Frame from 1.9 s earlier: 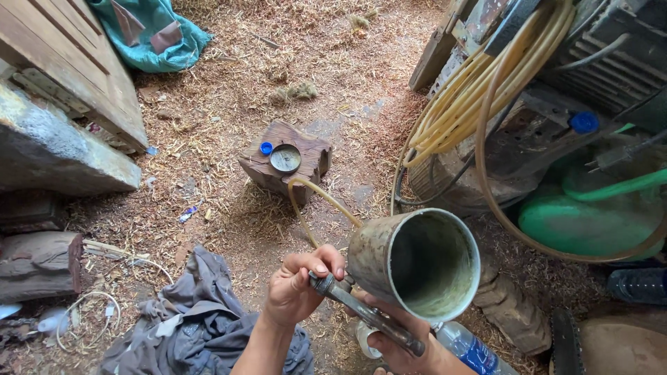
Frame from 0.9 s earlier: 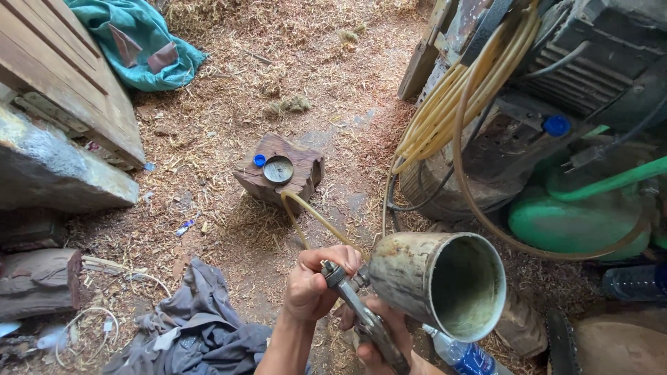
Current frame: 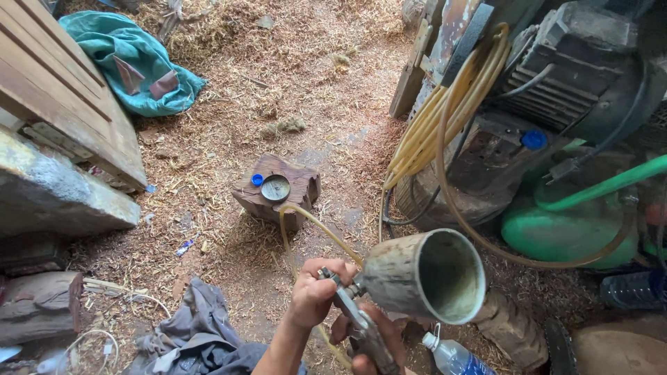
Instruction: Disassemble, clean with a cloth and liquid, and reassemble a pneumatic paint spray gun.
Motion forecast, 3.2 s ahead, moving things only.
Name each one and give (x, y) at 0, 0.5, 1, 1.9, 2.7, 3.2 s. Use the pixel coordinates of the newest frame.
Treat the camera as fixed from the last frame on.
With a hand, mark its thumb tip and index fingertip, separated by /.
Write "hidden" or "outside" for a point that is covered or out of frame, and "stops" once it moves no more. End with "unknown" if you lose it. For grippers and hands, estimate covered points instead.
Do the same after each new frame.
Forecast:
metal paint spray gun with cup: (401, 290) (406, 274) (381, 265) (338, 261) (339, 300) (347, 305)
left hand: (325, 285)/(337, 288) (342, 320)/(332, 312) (321, 258)/(319, 239) (285, 263)/(288, 249) (283, 288)/(283, 269) (289, 289)/(288, 270)
right hand: (356, 360)/(364, 307) (382, 352)/(365, 304) (337, 327)/(354, 280) (304, 319)/(318, 282) (295, 344)/(311, 311) (301, 345)/(319, 311)

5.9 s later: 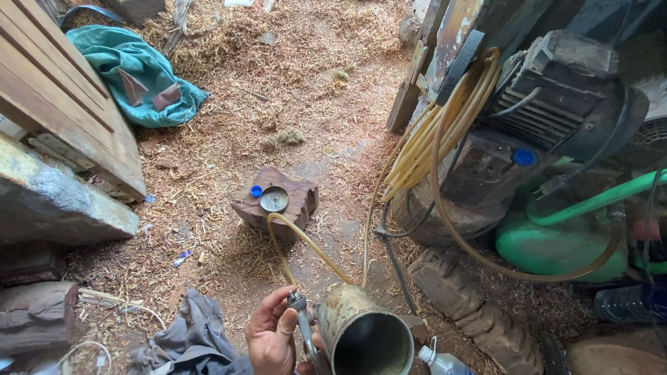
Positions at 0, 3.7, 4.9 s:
metal paint spray gun with cup: (352, 333) (299, 189) (398, 250)
left hand: (293, 313)/(290, 291) (316, 231)/(291, 201) (373, 261)/(343, 222)

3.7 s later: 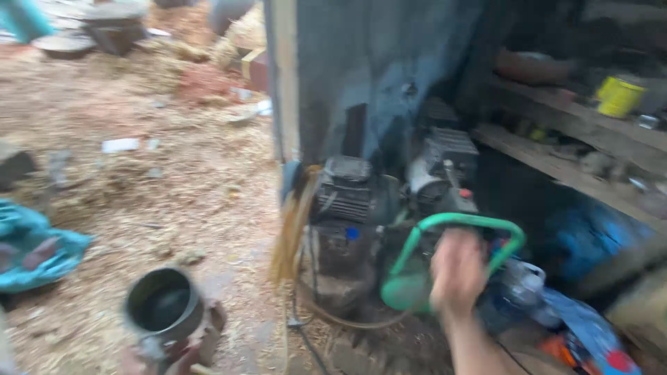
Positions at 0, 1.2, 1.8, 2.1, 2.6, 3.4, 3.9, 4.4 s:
metal paint spray gun with cup: (167, 318) (265, 347) (287, 368) (290, 374) outside outside outside (307, 312)
left hand: (192, 356)/(161, 333) (227, 373)/(204, 341) outside/(220, 347) outside/(226, 348) outside/(220, 354) outside/(219, 357) outside/(219, 362) outside
right hand: (424, 250)/(421, 251) outside/(245, 359) outside outside outside outside outside (282, 357)/(287, 336)

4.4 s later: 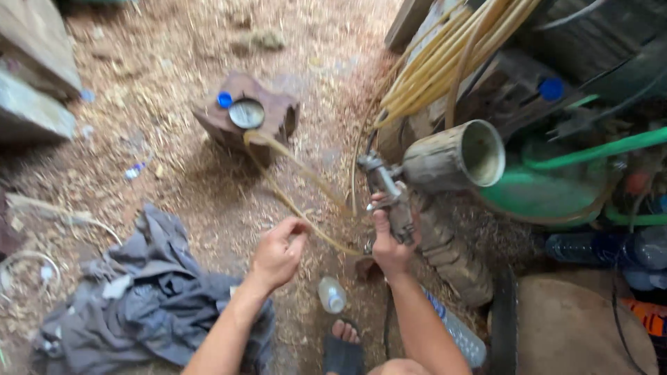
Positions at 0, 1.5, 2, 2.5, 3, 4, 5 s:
metal paint spray gun with cup: (422, 177) (362, 201) (366, 199) (367, 193) stops
small clear plastic bottle: (331, 295) (212, 242) (194, 227) (135, 216) (151, 217) (373, 263) (425, 308)
blue bottle cap: (224, 100) (224, 100) (224, 100) (224, 100) (224, 96) (423, 269) (467, 318)
left hand: (307, 236)/(305, 213) (239, 249)/(211, 223) (212, 229)/(195, 212) (168, 216)/(134, 199) (191, 221)/(152, 202) (363, 288)/(373, 241) (405, 319)/(416, 280)
right hand: (376, 209)/(389, 192) (368, 223)/(372, 205) (359, 224)/(358, 220) (371, 209)/(387, 195) (222, 108)/(236, 84) (406, 284)/(393, 259) (435, 334)/(441, 298)

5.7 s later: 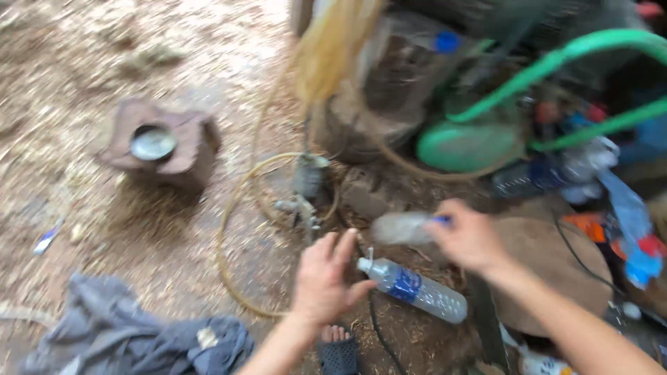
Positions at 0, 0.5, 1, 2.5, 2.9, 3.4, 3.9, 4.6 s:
metal paint spray gun with cup: (307, 196) (307, 196) (305, 194) (216, 288) (204, 361) outside outside (189, 360)
small clear plastic bottle: (406, 228) (445, 184) (420, 201) (420, 201) (420, 201) hidden hidden hidden
blue bottle cap: (442, 222) (470, 176) (441, 195) (441, 195) (441, 195) hidden hidden hidden
grey cloth bundle: (130, 335) (130, 335) outside outside hidden hidden hidden hidden
left hand: (365, 280)/(347, 229) outside/(151, 374) (252, 343)/(194, 343) (138, 345)/(52, 360) outside outside outside outside
right hand: (429, 223)/(439, 220) (462, 176)/(475, 172) (313, 241)/(318, 222) (262, 360)/(225, 332) outside outside outside outside

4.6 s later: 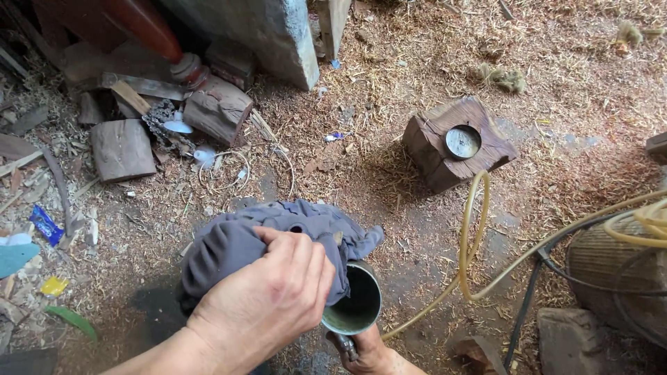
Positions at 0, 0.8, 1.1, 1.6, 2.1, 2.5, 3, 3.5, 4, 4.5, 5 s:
metal paint spray gun with cup: (352, 306) (358, 309) (361, 311) (363, 312) (364, 311) (365, 310) (366, 309) (376, 314) (433, 282) (458, 329) (482, 373)
grey cloth bundle: (266, 245) (272, 244) (274, 247) (273, 247) (276, 246) (274, 246) (277, 245) (329, 251) (314, 211) (272, 129) (275, 150)
left hand: (301, 283)/(295, 244) (311, 288)/(298, 245) (313, 290)/(307, 244) (316, 294)/(301, 255) (318, 295)/(304, 254) (319, 293)/(307, 253) (314, 293)/(308, 255) (305, 269)/(315, 234) (337, 206)/(311, 178) (247, 62)/(222, 51) (240, 100)/(206, 100)
right hand: (335, 332)/(325, 316) (332, 334)/(325, 318) (331, 335)/(325, 318) (333, 334)/(326, 317) (336, 335)/(328, 318) (334, 335)/(327, 319) (334, 333)/(330, 315) (347, 338)/(349, 317) (384, 317)/(394, 295) unknown

